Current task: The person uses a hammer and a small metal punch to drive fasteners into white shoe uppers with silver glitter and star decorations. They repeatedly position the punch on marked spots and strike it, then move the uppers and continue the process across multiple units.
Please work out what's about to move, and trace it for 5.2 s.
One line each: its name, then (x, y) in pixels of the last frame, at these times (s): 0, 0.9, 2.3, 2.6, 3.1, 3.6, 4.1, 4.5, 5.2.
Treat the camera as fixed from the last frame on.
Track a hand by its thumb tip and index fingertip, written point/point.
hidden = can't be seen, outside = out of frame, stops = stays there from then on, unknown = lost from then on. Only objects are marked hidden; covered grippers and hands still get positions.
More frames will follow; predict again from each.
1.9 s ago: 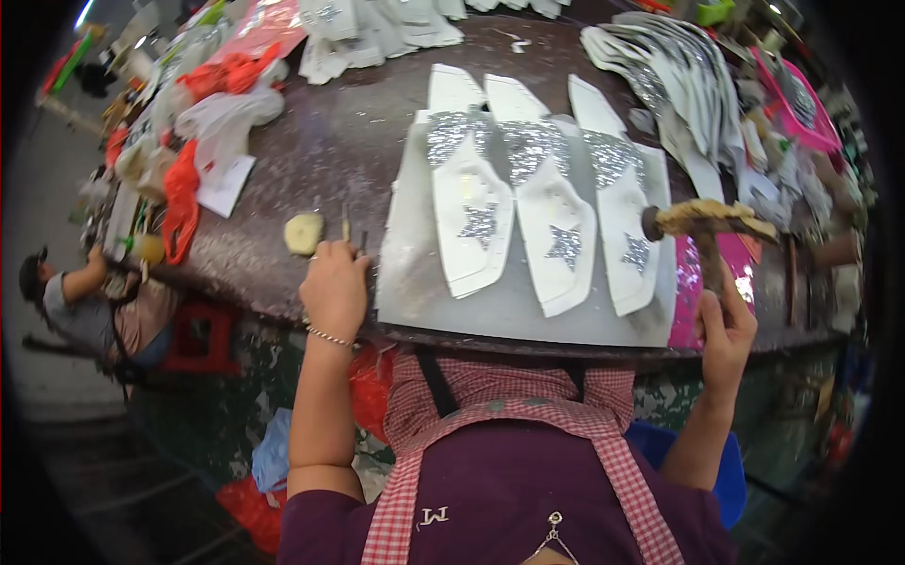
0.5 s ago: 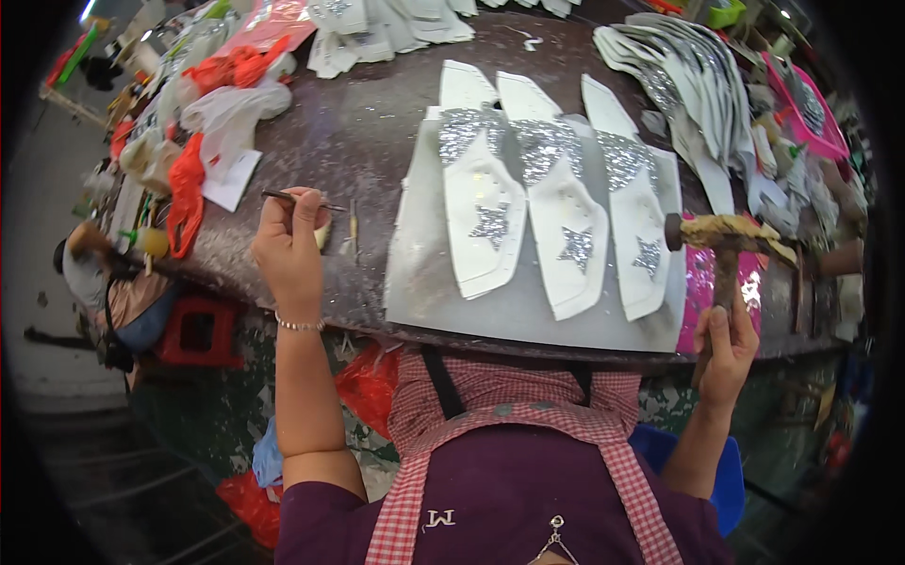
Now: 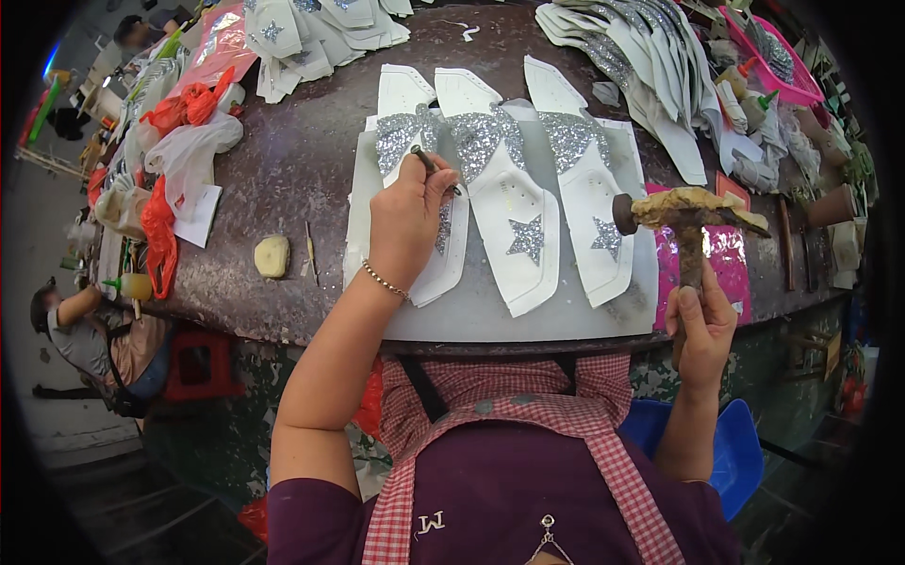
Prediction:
hammer with wrapped head: (689, 237) (605, 122) (689, 82) (565, 144) (593, 177) (782, 100) (599, 173) (612, 155) (584, 175)
small metal punch: (434, 169) (455, 168) (453, 182) (445, 184) (435, 193) (453, 198) (432, 204) (442, 214) (430, 218)
left hand: (447, 173)/(441, 173) (464, 185)/(453, 182) (464, 197)/(453, 192) (462, 194)/(447, 194) (450, 203)/(446, 203) (462, 213)/(456, 208) (445, 209)/(441, 209) (453, 230)/(447, 225) (446, 228)/(443, 226)
right hand: (686, 289)/(693, 248) (638, 199)/(634, 142) (697, 191)/(676, 127) (605, 210)/(598, 151) (617, 239)/(617, 192) (744, 198)/(710, 111) (627, 237)/(625, 187) (640, 230)/(637, 170) (616, 240)/(613, 191)

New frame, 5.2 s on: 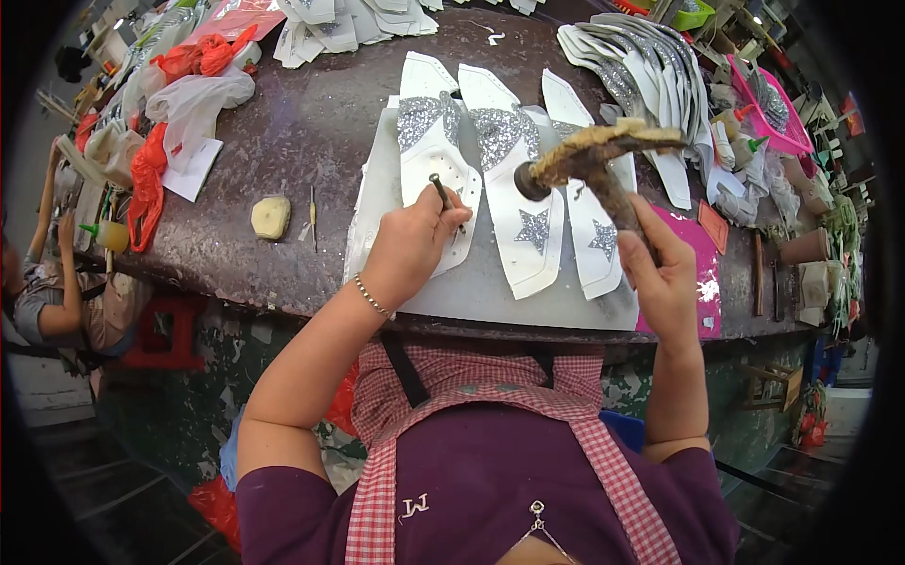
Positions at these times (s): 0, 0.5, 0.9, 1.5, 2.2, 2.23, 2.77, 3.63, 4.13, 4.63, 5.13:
hammer with wrapped head: (598, 178) (719, 146) (597, 190) (694, 177) (669, 239) (668, 239) (686, 204) (674, 219) (822, 225) (669, 221) (824, 242)
small metal punch: (445, 198) (469, 206) (436, 196) (467, 227) (549, 167) (546, 161) (548, 171) (537, 179) (566, 195) (539, 185) (567, 205)
left hand: (460, 210)/(455, 208) (477, 225)/(460, 222) (457, 215)/(451, 214) (471, 244)/(456, 238) (550, 186)/(541, 185) (555, 179)/(546, 178) (557, 188)/(548, 185) (553, 195)/(538, 194) (564, 211)/(559, 201) (556, 203)/(538, 202) (566, 225)/(555, 215)
right hand: (621, 237)/(620, 196) (706, 230)/(691, 164) (616, 252)/(616, 200) (682, 254)/(671, 193) (667, 283)/(670, 251) (666, 284)/(669, 252) (696, 254)/(697, 218) (679, 269)/(683, 236) (780, 259)/(783, 201) (678, 269)/(683, 233) (759, 275)/(768, 223)

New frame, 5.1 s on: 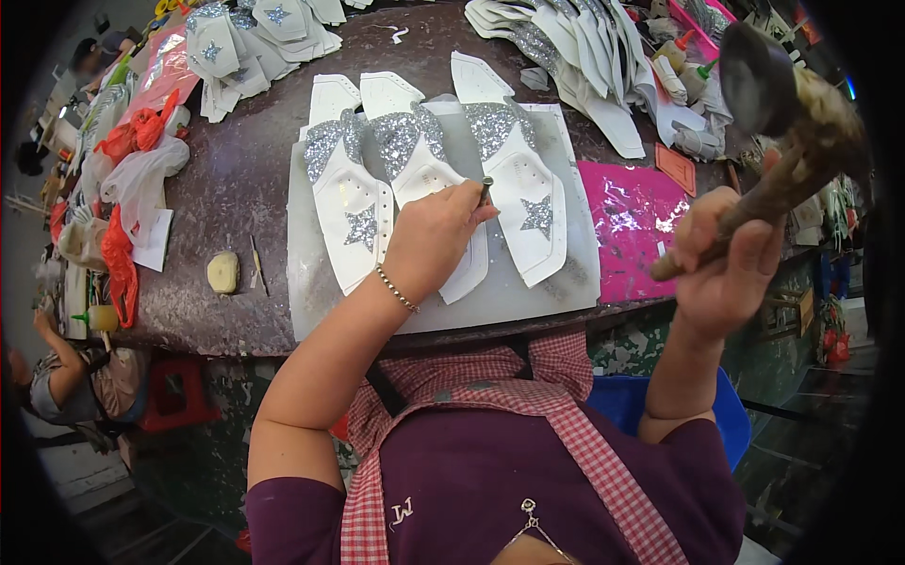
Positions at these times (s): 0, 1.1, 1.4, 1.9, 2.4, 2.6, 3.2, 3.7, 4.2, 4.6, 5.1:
hammer with wrapped head: (792, 167) (559, 183) (619, 184) (807, 210) (610, 203) (603, 203) (623, 205) (647, 219) (705, 175) (669, 162) (666, 186)
small metal punch: (485, 191) (487, 212) (453, 207) (484, 219) (454, 226) (454, 227) (470, 236) (537, 142) (552, 159) (547, 158) (533, 159)
left hand: (489, 212)/(474, 205) (487, 225)/(478, 216) (469, 223)/(461, 221) (484, 241)/(476, 234) (467, 244)/(462, 239) (469, 247)/(462, 241) (477, 246)/(464, 241) (554, 161)/(540, 158) (558, 175)/(547, 169) (551, 169)/(540, 168) (548, 178)/(534, 177)
right hand: (708, 228)/(709, 158) (624, 235)/(623, 177) (635, 248)/(638, 200) (779, 269)/(783, 178) (630, 259)/(635, 210) (625, 260)/(626, 214) (646, 261)/(651, 208) (654, 261)/(657, 232) (706, 229)/(703, 193) (685, 210)/(691, 178) (675, 235)/(678, 201)

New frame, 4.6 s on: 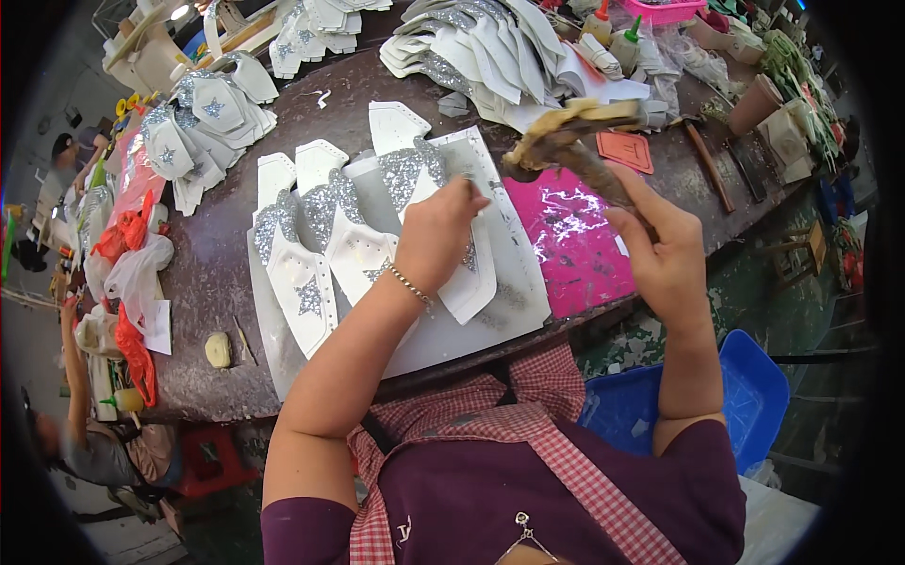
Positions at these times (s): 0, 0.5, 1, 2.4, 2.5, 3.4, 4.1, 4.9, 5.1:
hammer with wrapped head: (583, 160) (592, 185) (560, 170) (554, 158) (564, 159) (600, 193) (603, 189) (827, 232) (577, 196)
small metal punch: (470, 189) (455, 194) (490, 204) (487, 193) (481, 189) (457, 208) (450, 199) (499, 227) (500, 226)
left hand: (475, 199)/(465, 201) (474, 209)/(461, 212) (489, 216)/(477, 211) (491, 205)/(477, 202) (482, 203)/(470, 199) (474, 224)/(462, 224) (474, 213)/(460, 218) (503, 249)/(491, 241) (497, 246)/(481, 242)
right hand: (613, 208)/(615, 168) (611, 237)/(611, 196) (616, 209)/(617, 166) (594, 202)/(593, 158) (605, 213)/(601, 167) (614, 245)/(618, 203) (623, 248)/(624, 202) (826, 280)/(814, 161) (613, 246)/(608, 192)

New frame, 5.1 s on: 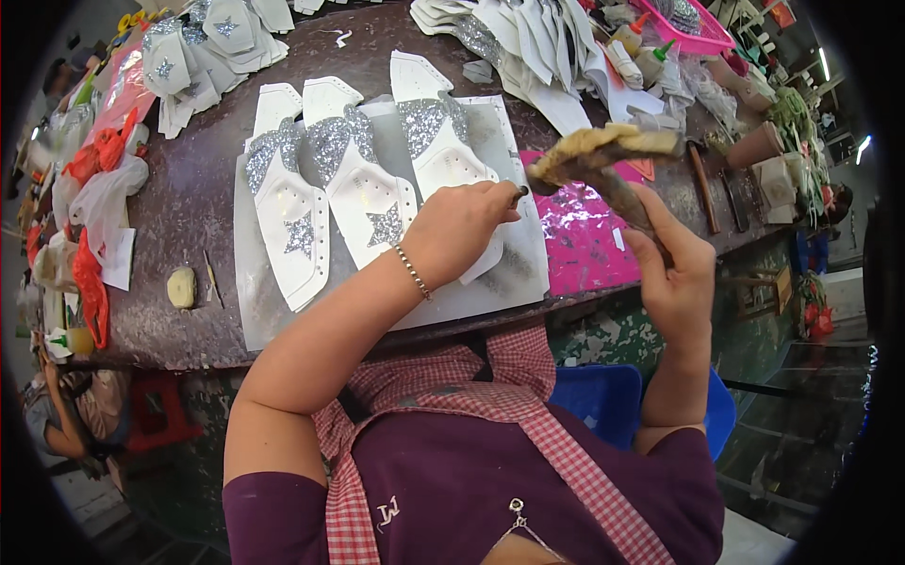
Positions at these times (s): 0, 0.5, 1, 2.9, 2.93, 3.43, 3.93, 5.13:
hammer with wrapped head: (608, 181) (639, 199) (606, 193) (609, 226) stops
small metal punch: (518, 195) (494, 195) (522, 215) (253, 200) (261, 200) (267, 189) (268, 189) (385, 253)
white glitter-star shoe upper: (286, 192) (286, 192) (286, 192) (286, 192) (286, 192) (295, 190) (308, 271) hidden
white glitter-star shoe upper: (361, 178) (361, 178) (361, 178) (361, 178) (361, 178) (316, 139) (353, 279) hidden
white glitter-star shoe upper: (445, 155) (445, 155) (445, 155) (445, 155) (445, 155) (368, 147) (316, 157) (668, 189)
left hand: (511, 215)/(495, 207) (505, 221)/(487, 215) (516, 234)/(501, 221) (272, 197)/(252, 197) (278, 197)/(254, 198) (287, 189)/(266, 187) (285, 196)/(288, 177) (394, 259)/(391, 249)
right hand: (633, 234)/(639, 183) (642, 253)/(649, 211) (650, 247)/(656, 198) (507, 178)/(521, 144) (492, 172)/(510, 141) (380, 119)/(399, 127) (317, 159)/(353, 105) (662, 118)/(698, 104)

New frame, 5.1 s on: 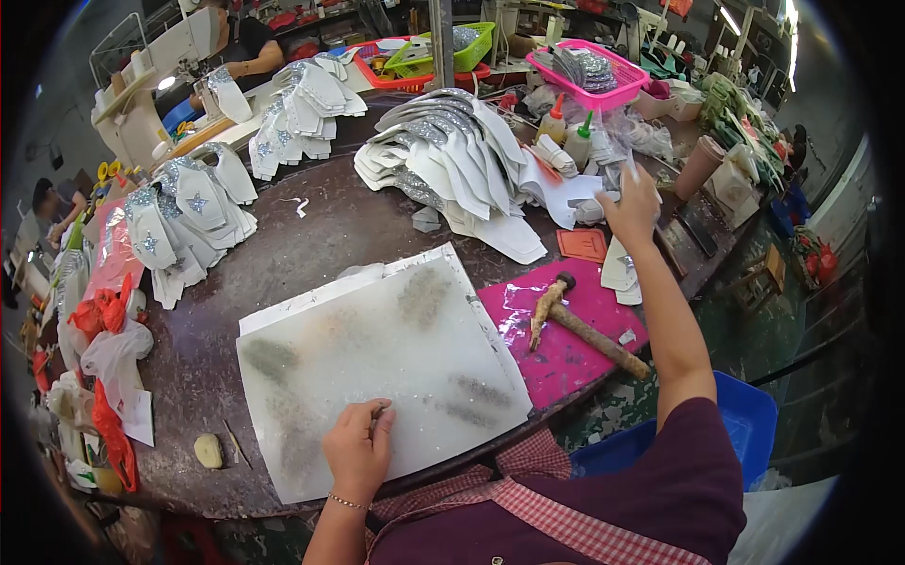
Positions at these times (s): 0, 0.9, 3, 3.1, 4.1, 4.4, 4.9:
hammer with wrapped head: (577, 326) (577, 326) (577, 326) (577, 326) (563, 303) (589, 289) (497, 329)
small metal punch: (379, 411) (382, 416) (308, 339) (307, 339) (254, 429) (265, 408) (269, 410)
white glitter-star shoe upper: (622, 257) (640, 219) stops
white glitter-star shoe upper: hidden (461, 89) (357, 376) (355, 379) (306, 385) stops
white glitter-star shoe upper: hidden hidden (397, 399) (395, 403) (348, 348) stops
left hand: (388, 414)/(383, 407) (391, 416)/(388, 411) (319, 335)/(327, 325) (321, 333)/(329, 323) (267, 429)/(265, 421) (271, 406)/(272, 403) (274, 405)/(276, 406)
right hand: (596, 194)/(624, 164) (501, 112)/(507, 103) (316, 332)/(340, 278) (317, 326)/(341, 276) (570, 313)/(577, 290) (593, 297)/(598, 291) (515, 351)/(503, 316)

